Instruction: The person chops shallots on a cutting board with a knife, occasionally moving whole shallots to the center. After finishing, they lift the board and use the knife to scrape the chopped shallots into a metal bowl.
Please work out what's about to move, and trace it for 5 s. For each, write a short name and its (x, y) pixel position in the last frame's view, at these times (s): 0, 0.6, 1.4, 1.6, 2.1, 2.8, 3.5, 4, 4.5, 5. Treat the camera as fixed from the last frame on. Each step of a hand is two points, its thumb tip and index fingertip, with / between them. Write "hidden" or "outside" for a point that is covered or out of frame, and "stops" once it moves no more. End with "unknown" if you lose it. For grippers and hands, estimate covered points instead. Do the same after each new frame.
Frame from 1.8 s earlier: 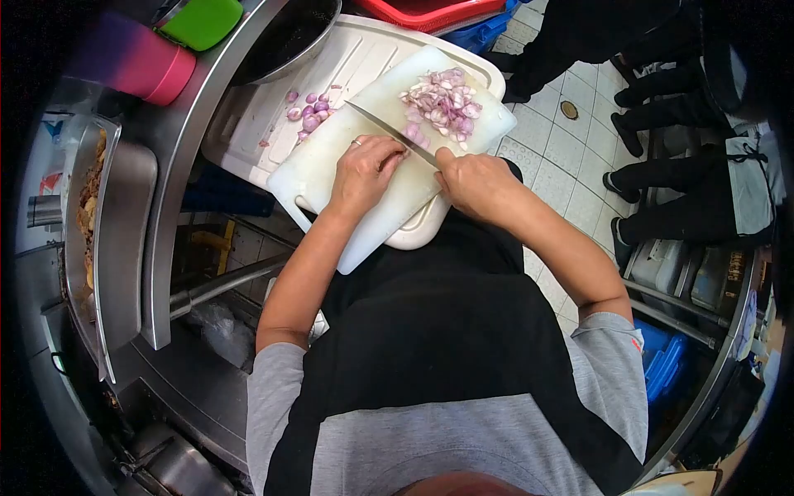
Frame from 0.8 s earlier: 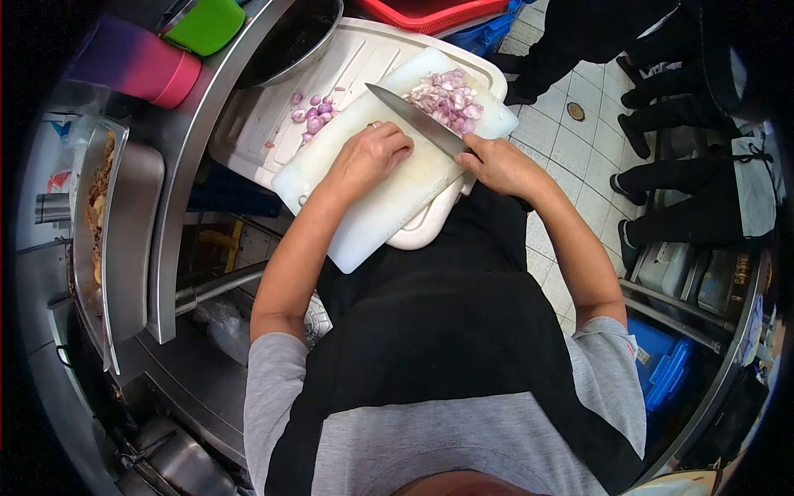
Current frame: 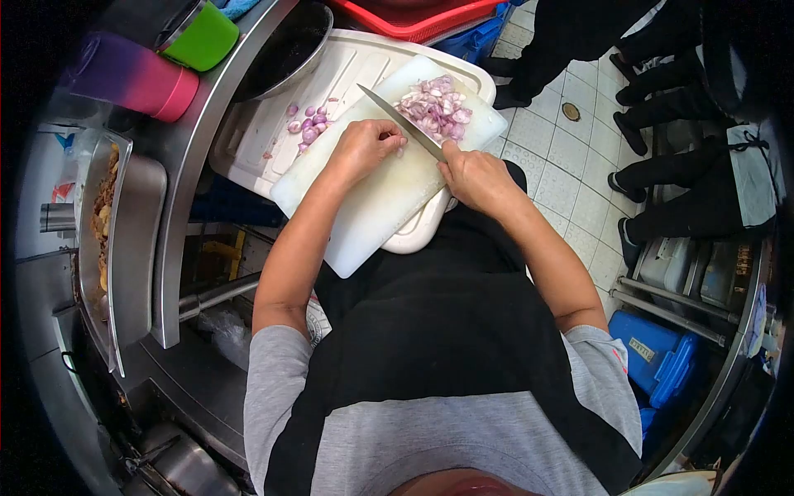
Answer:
kitchen knife: (416, 133) (414, 134) (403, 134) (403, 132) (403, 133) (408, 143) (426, 130) (399, 127) (395, 127) (392, 126)
peeled shallot: hidden hidden hidden hidden hidden hidden (346, 110) (398, 137) stops
left hand: (402, 145)/(397, 142) (398, 151)/(401, 139) (393, 148)/(395, 141) (391, 148)/(394, 142) (391, 147)/(393, 142) (322, 137)/(320, 131) (345, 112)/(343, 103) (395, 142)/(395, 136) unknown

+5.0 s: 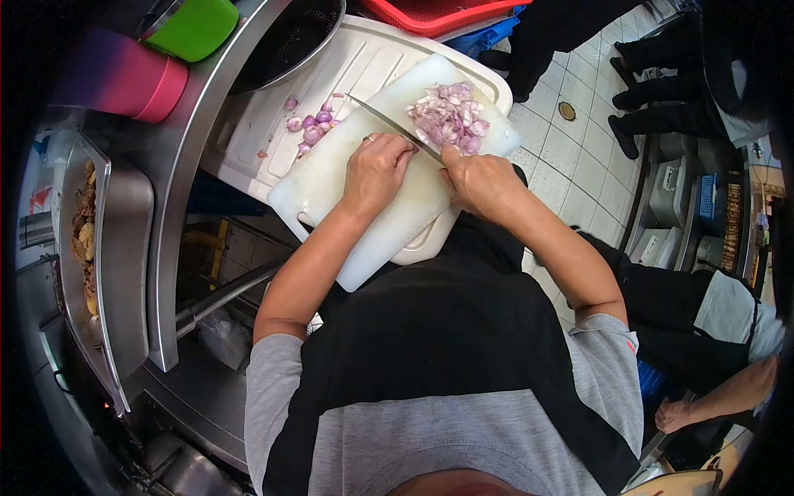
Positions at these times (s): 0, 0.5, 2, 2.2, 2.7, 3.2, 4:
kitchen knife: (409, 136) (411, 140) (414, 142) (409, 140) (418, 139) (424, 148) (416, 142)
left hand: (409, 153)/(408, 150) (409, 153)/(407, 150) (406, 155)/(406, 151) (407, 154)/(406, 151) (401, 154)/(404, 148) (326, 99)/(326, 98) (402, 158)/(401, 149)

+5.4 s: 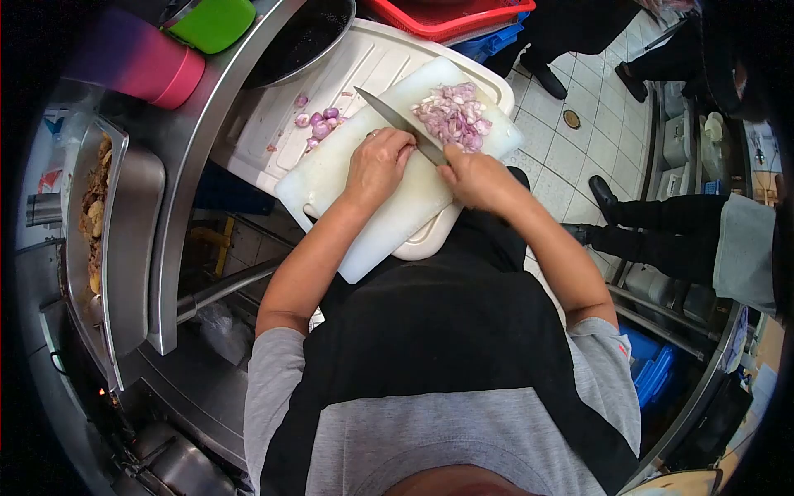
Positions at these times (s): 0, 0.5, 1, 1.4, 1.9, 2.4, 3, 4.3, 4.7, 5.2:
kitchen knife: (413, 135) (417, 139) (412, 139) (411, 132) (417, 155) (433, 133) (419, 138) (412, 138) stops
left hand: (410, 149)/(408, 143) (405, 148)/(405, 140) (405, 151)/(407, 147) (395, 149)/(400, 141) (340, 118)/(343, 117) (413, 154)/(416, 143) (410, 150)/(413, 144) unknown
right hand: (441, 168)/(454, 161) (447, 176)/(460, 168) (440, 175)/(454, 167) (439, 164)/(453, 159) (444, 185)/(458, 181) (459, 171)/(474, 165) (451, 176)/(463, 169) (442, 177)/(456, 171) stops

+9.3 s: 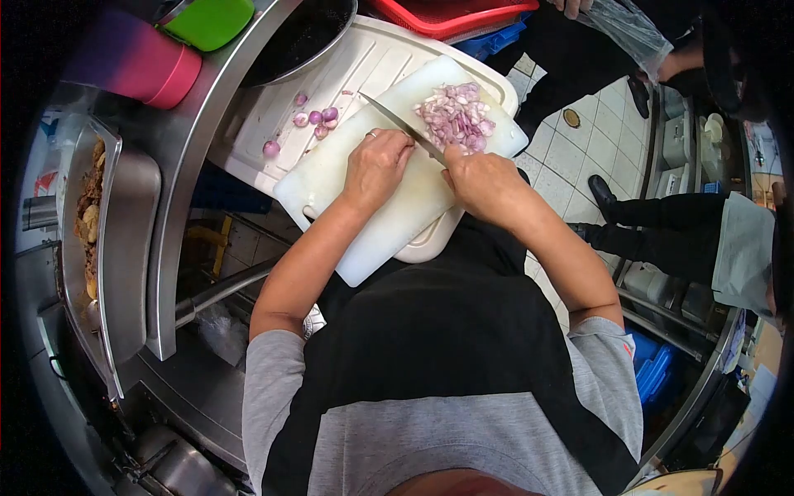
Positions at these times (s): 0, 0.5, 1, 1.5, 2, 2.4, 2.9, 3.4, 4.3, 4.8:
left hand: (411, 149)/(409, 144) (410, 148)/(410, 143) (404, 141)/(404, 134) (404, 153)/(411, 146) (401, 151)/(406, 142) (402, 156)/(410, 148) (402, 157)/(408, 149) (407, 159)/(411, 149) (327, 130)/(333, 125) (327, 128)/(330, 119)
right hand: (445, 172)/(459, 166) (439, 167)/(452, 161) (447, 172)/(460, 165) (440, 168)/(453, 161) (437, 169)/(452, 162) (443, 174)/(458, 167) (435, 172)/(449, 166) (430, 167)/(443, 159) (428, 171)/(445, 163) (429, 172)/(445, 166)

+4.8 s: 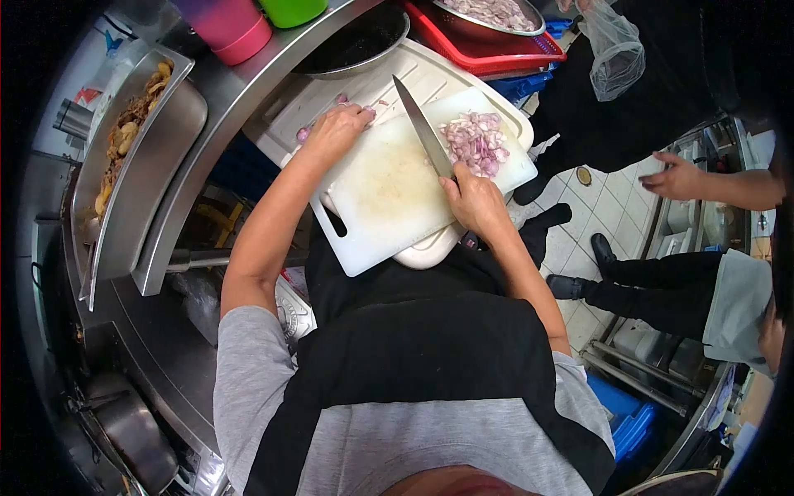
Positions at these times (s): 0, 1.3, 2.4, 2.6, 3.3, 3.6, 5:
kitchen knife: (432, 143) (435, 152) (424, 146) (422, 144) (433, 160) (456, 143) (426, 150)
peeled shallot: (368, 113) (421, 155) (417, 155) (417, 155) (412, 153) (415, 149) (415, 159)
left hand: (360, 128)/(365, 121) (419, 159)/(420, 152) (416, 156)/(416, 151) (415, 156)/(415, 151) (411, 157)/(410, 150) (414, 153)/(415, 147) (412, 161)/(411, 158)
right hand: (443, 181)/(459, 180) (457, 184)/(469, 180) (447, 182)/(461, 177) (445, 177)/(458, 171) (453, 198)/(466, 194) (472, 182)/(486, 181) (445, 181)/(461, 179)

